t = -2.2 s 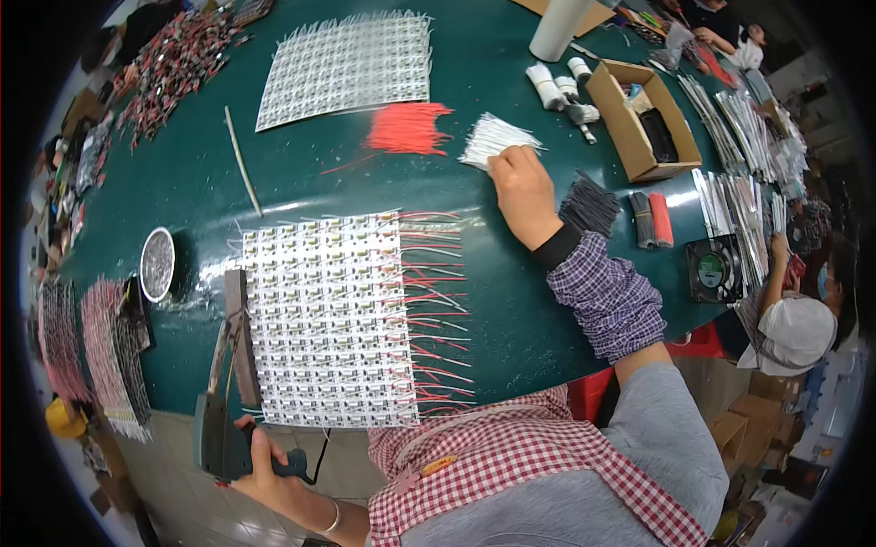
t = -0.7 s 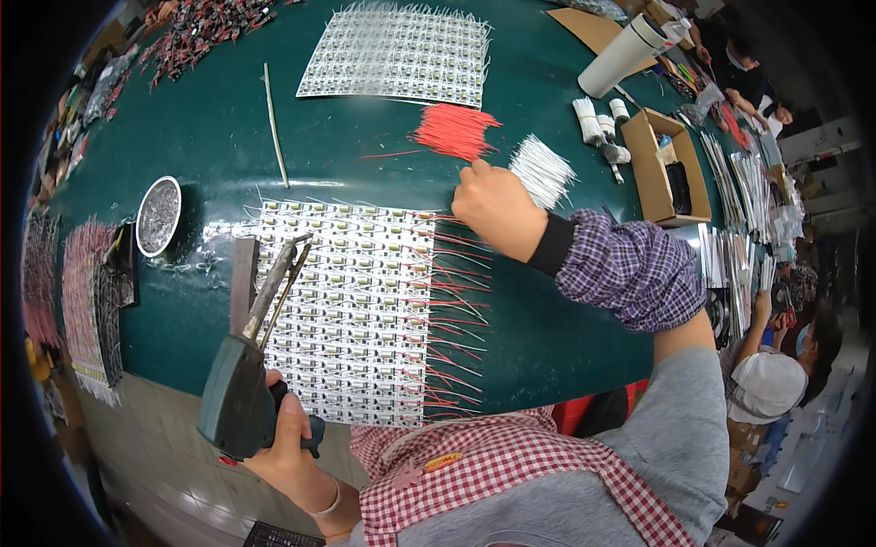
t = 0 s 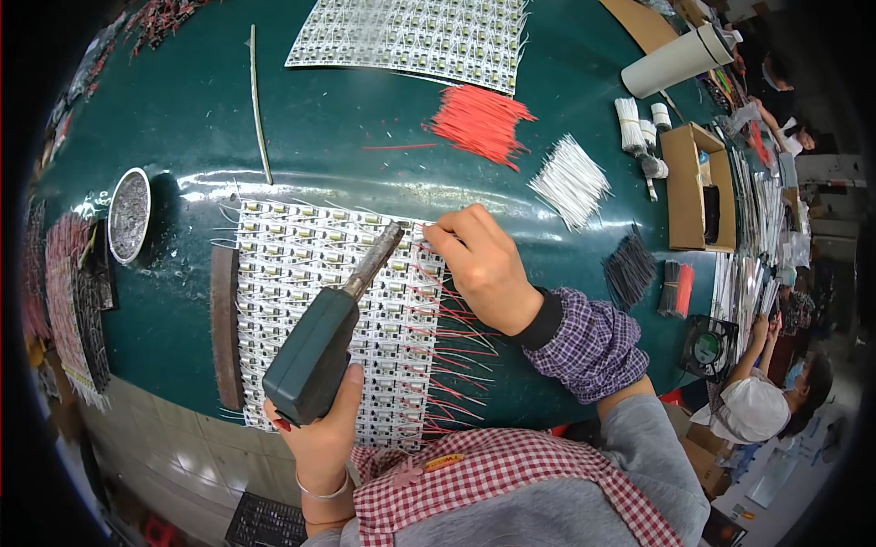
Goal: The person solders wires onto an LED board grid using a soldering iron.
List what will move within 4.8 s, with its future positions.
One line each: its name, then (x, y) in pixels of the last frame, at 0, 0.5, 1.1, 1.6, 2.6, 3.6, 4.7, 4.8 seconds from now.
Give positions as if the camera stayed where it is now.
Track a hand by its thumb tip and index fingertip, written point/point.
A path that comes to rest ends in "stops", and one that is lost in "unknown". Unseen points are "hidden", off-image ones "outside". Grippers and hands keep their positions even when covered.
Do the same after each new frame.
dark green soldering gun: (323, 332) (340, 323) (327, 334) (338, 326) (323, 340) (339, 346) (333, 373) (334, 374)
small bunch of white wires: (426, 227) (424, 229) (424, 227) (424, 227) (425, 227) (421, 248) (419, 269) (419, 269)
left hand: (354, 372)/(321, 344) (364, 359)/(337, 343) (354, 365)/(333, 354) (360, 360)/(337, 346) (349, 371)/(324, 348) (367, 384)/(336, 365) (357, 403)/(334, 387) (361, 406)/(338, 390)

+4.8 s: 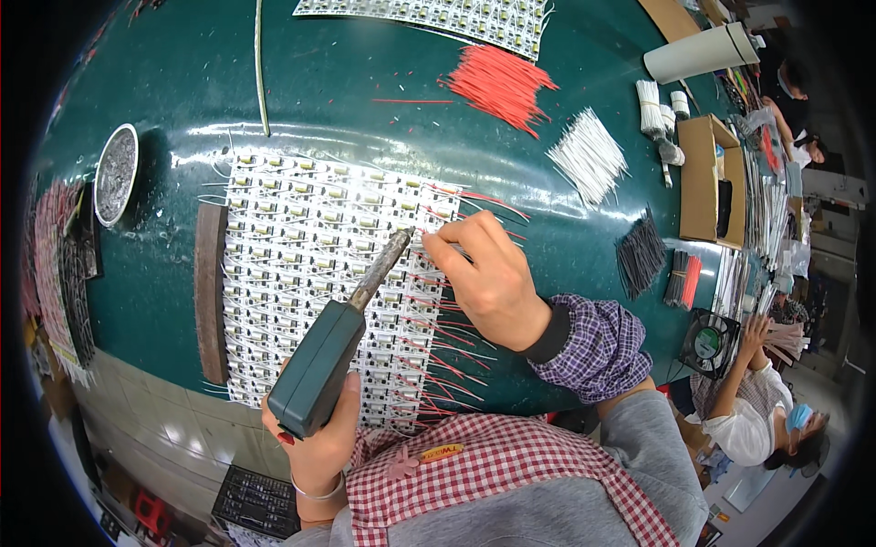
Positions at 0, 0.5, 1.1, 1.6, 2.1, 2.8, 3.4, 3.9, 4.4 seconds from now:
dark green soldering gun: (326, 346) (326, 345) (317, 357) (329, 362) (336, 360) (320, 369) (319, 382) (332, 378) (323, 384)
small bunch of white wires: (424, 234) (423, 233) (427, 248) (419, 255) (419, 254) (437, 262) (418, 275) stops
left hand: (354, 382)/(329, 363) (352, 376)/(327, 359) (347, 386)/(324, 371) (353, 394)/(331, 380) (355, 391)/(343, 384) (350, 398)/(325, 381) (348, 409)/(324, 393) (350, 406)/(338, 397) (344, 411)/(324, 394)
right hand: (448, 268)/(434, 239) (448, 266)/(433, 237) (450, 276)/(435, 248) (449, 285)/(428, 259) (445, 284)/(429, 256) (468, 293)/(449, 263) (450, 305)/(427, 280) (446, 303)/(428, 280) (444, 303)/(428, 281)

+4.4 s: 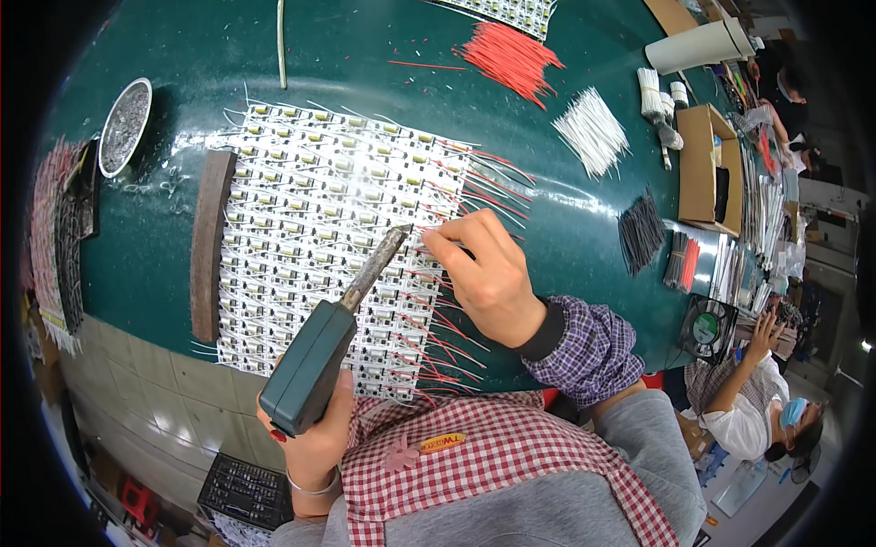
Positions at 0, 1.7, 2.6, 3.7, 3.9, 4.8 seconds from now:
dark green soldering gun: (319, 346) (322, 359) (317, 373) (319, 381) (320, 380) (325, 390)
small bunch of white wires: (423, 232) (416, 252) (420, 274) (414, 272) (415, 269) (412, 283)
left hand: (339, 376)/(319, 357) (345, 389)/(328, 378) (341, 398)/(321, 386) (342, 405)/(328, 394) (344, 406)/(327, 393) (343, 413)/(331, 403)
right hand: (449, 262)/(434, 236) (445, 282)/(427, 255) (453, 300)/(431, 282) (441, 299)/(422, 274) (443, 299)/(426, 273) unknown

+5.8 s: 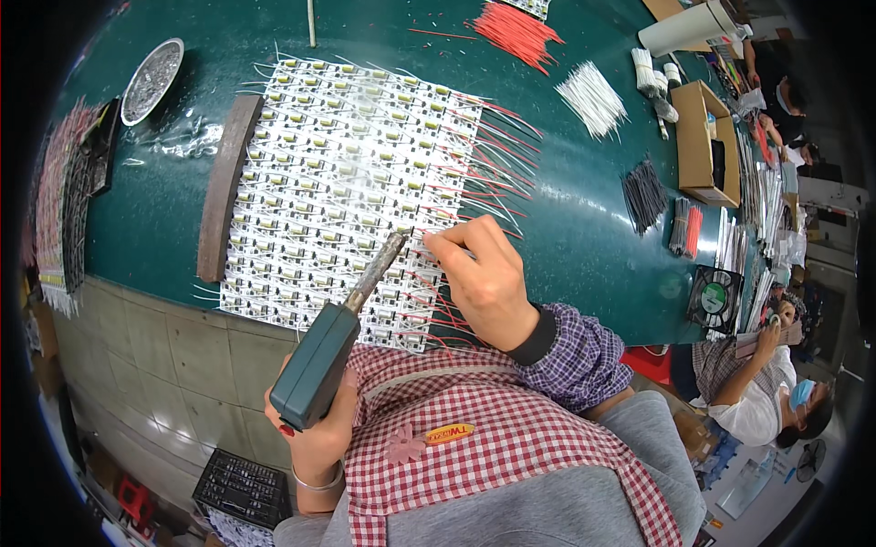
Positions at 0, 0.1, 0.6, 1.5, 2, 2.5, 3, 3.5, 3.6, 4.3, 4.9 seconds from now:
dark green soldering gun: (326, 346) (326, 347) (316, 357) (334, 355) (324, 359) (324, 360) (322, 363) (316, 371) (320, 373) (330, 373) (319, 378)
small bunch of white wires: (424, 237) (424, 238) (483, 264) (420, 256) (419, 257) (419, 256) (421, 256) (434, 288) (420, 276) (417, 273) (427, 273)
left hand: (347, 374)/(333, 362) (348, 376)/(334, 364) (347, 383)/(321, 367) (349, 383)/(339, 372) (344, 386)/(328, 371) (348, 387)/(333, 375) (350, 390)/(331, 378) (346, 395)/(325, 382) (348, 398)/(327, 386) (351, 399)/(342, 394) (348, 403)/(327, 391)
right hand: (452, 259)/(434, 236) (454, 259)/(435, 239) (502, 280)/(494, 266) (447, 277)/(430, 261) (447, 278)/(430, 260) (446, 279)/(429, 261) (446, 279)/(431, 260) (457, 310)/(445, 292) (445, 298)/(431, 281) (440, 294)/(427, 276) (456, 297)/(441, 277)

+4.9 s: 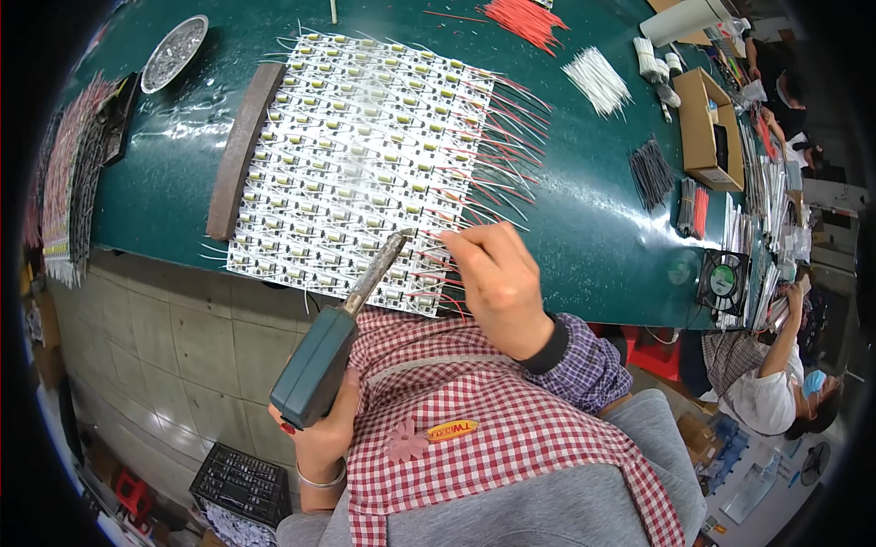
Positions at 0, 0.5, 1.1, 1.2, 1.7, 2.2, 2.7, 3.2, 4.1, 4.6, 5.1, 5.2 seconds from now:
dark green soldering gun: (323, 347) (324, 357) (335, 360) (335, 360) (325, 363) (330, 358) (322, 362) (341, 362) (121, 170) (306, 371) (326, 381) (328, 379)
small bunch of white wires: (439, 235) (425, 255) (423, 255) (422, 256) (423, 254) (423, 256) (424, 255) (423, 254) (481, 271) (420, 282) (413, 278) (414, 277)
left hand: (353, 375)/(332, 361) (350, 381)/(330, 369) (355, 385)/(344, 379) (355, 385)/(344, 380) (352, 386)/(333, 372) (354, 386)/(340, 376) (352, 387)/(333, 374) (360, 387)/(349, 378) (157, 183)/(149, 180) (336, 395)/(307, 361) (353, 402)/(330, 384) (356, 400)/(332, 386)
right hand: (468, 262)/(453, 237) (448, 270)/(438, 258) (442, 271)/(434, 256) (442, 271)/(434, 257) (441, 270)/(432, 257) (439, 269)/(431, 257) (445, 272)/(434, 259) (447, 273)/(434, 259) (496, 277)/(495, 268) (429, 287)/(434, 284) (423, 281)/(427, 278) (422, 279)/(426, 278)

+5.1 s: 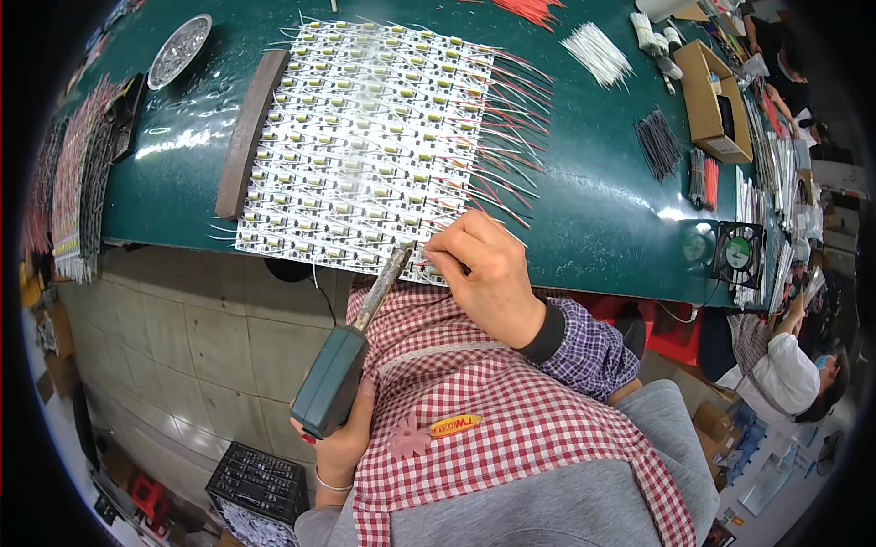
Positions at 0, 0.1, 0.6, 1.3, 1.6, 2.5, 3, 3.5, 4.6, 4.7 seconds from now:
dark green soldering gun: (338, 362) (340, 361) (345, 361) (334, 364) (314, 357) (323, 357) (324, 365) (323, 377) (349, 377) (346, 376)
single white wire: hidden hidden hidden hidden hidden hidden (592, 71) (500, 164) (445, 275) (446, 274)
left hand: (366, 383)/(342, 366) (369, 382)/(344, 368) (368, 380)/(355, 371) (363, 382)/(344, 371) (341, 379)/(319, 354) (351, 377)/(329, 353) (355, 384)/(329, 359) (358, 394)/(328, 369) (374, 396)/(348, 382) (368, 398)/(345, 381)
right hand: (435, 253)/(439, 250) (434, 252)/(437, 249) (432, 253)/(436, 249) (432, 255)/(437, 252) (464, 231)/(470, 225) (593, 51)/(594, 52) (598, 70)/(599, 68) (519, 167)/(516, 162) (446, 273)/(451, 268) (446, 274)/(451, 268)

